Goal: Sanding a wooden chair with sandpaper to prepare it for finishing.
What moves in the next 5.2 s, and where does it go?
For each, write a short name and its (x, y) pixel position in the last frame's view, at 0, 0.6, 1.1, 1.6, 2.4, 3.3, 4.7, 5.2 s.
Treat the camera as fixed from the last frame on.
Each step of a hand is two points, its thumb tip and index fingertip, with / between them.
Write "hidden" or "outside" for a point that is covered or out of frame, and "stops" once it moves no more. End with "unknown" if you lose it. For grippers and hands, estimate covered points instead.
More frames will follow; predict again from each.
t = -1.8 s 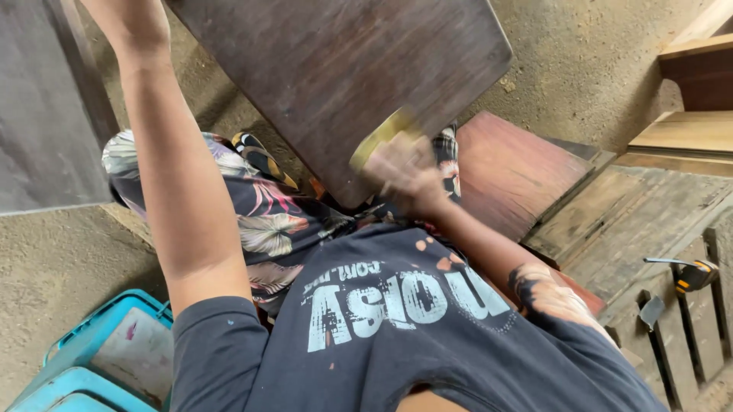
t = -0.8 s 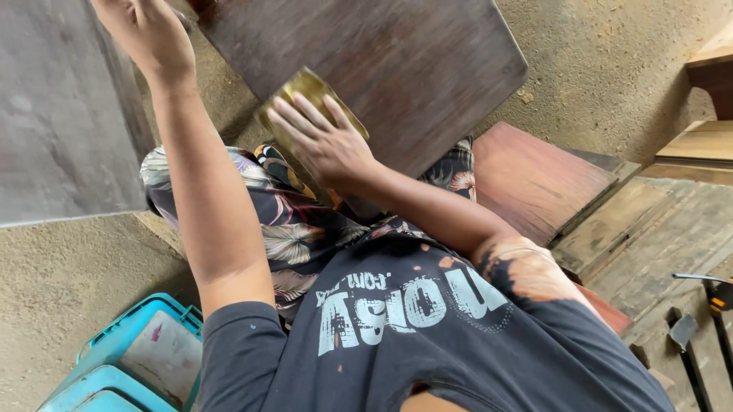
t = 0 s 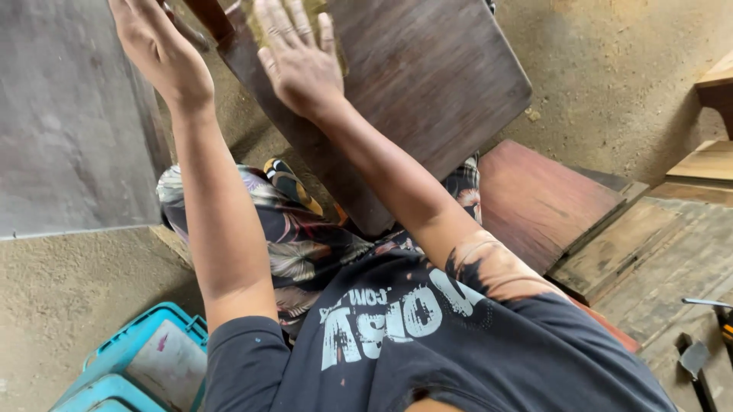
dark wooden chair: (364, 80) (368, 81) (392, 72) (398, 68) (402, 70) (400, 79) (382, 80) (404, 45)
folded yellow sandpaper: (295, 29) (284, 65) (384, 31) outside (475, 26) (484, 93) (496, 130) (532, 56)
left hand: (129, 0)/outside (120, 2)/outside outside outside outside outside outside outside
right hand: (259, 58)/(261, 12) (241, 121)/(240, 63) unknown

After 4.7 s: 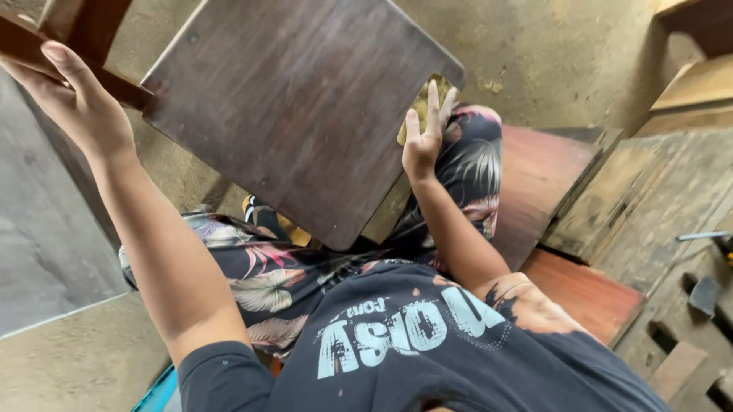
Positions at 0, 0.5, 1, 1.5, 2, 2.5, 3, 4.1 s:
dark wooden chair: (292, 97) (292, 61) (289, 50) (294, 31) (299, 32) (292, 48) (287, 44) (284, 59)
folded yellow sandpaper: (426, 111) (445, 29) (406, 133) (425, 55) (421, 88) (361, 152) (347, 170) (304, 138)
left hand: (51, 55)/outside (116, 45)/(13, 22) (114, 42)/(27, 35) (130, 58)/(38, 59) (133, 67)/(71, 49) (76, 67)/(5, 38) (83, 63)/(17, 35) (89, 72)/(15, 31)
right hand: (410, 114)/(430, 85) (442, 17)/outside (401, 134)/(431, 107) (417, 61)/(450, 32) (414, 90)/(444, 71) (349, 184)/(338, 153) (348, 193)/(327, 164) (286, 161)/(280, 121)

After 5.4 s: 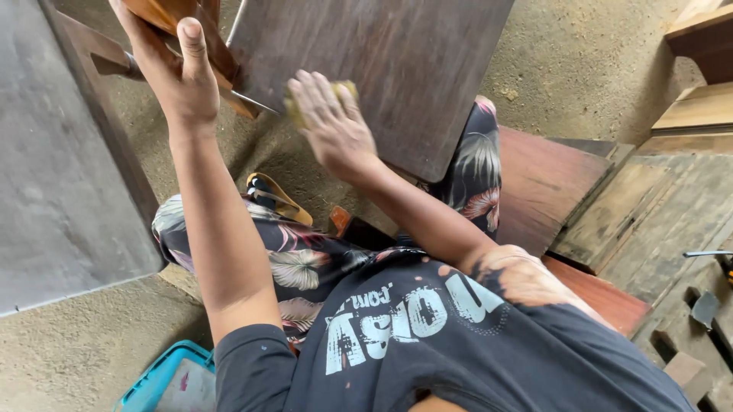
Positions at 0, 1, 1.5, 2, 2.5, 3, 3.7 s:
dark wooden chair: (353, 48) (333, 50) stops
folded yellow sandpaper: (321, 104) (229, 97) (232, 106) (243, 107) (280, 108) (264, 94) (246, 50)
left hand: (190, 31)/outside (258, 99)/(201, 104) (213, 100)/(174, 98) (252, 108)/(211, 115) (299, 115)/(263, 96) (276, 109)/(289, 68) (291, 27)/(213, 29)
right hand: (312, 123)/(298, 85) (353, 41)/(333, 24) (356, 43)/(333, 27) (361, 37)/(339, 20) (368, 37)/(347, 17) (372, 61)/(355, 41) (369, 60)/(352, 42)

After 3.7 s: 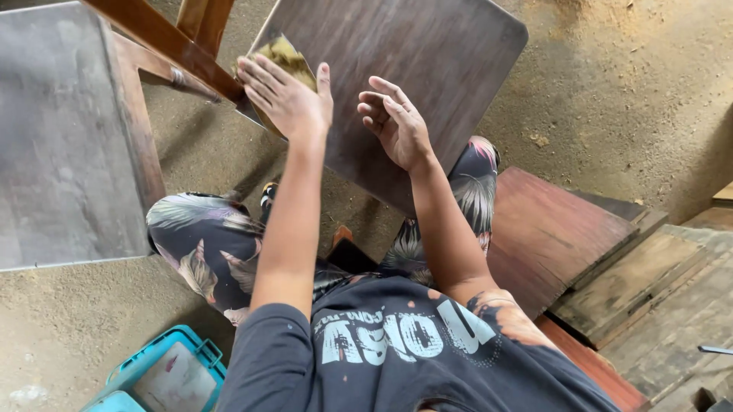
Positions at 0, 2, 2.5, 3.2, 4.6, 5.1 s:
dark wooden chair: (364, 78) (354, 75) (359, 71) (356, 82) (329, 55) (344, 56)
folded yellow sandpaper: (278, 78) (440, 176) (461, 138) (375, 135) outside outside
left hand: (322, 61)/(252, 57) (172, 41)/(200, 12) (156, 52)/(178, 25) (165, 47)/(186, 17) (126, 31)/(183, 21) (124, 53)/(172, 41)
right hand: (388, 101)/(375, 82) (442, 176)/(442, 165) (456, 142)/(484, 127) (372, 154)/(366, 121) (259, 24)/outside (281, 16)/outside

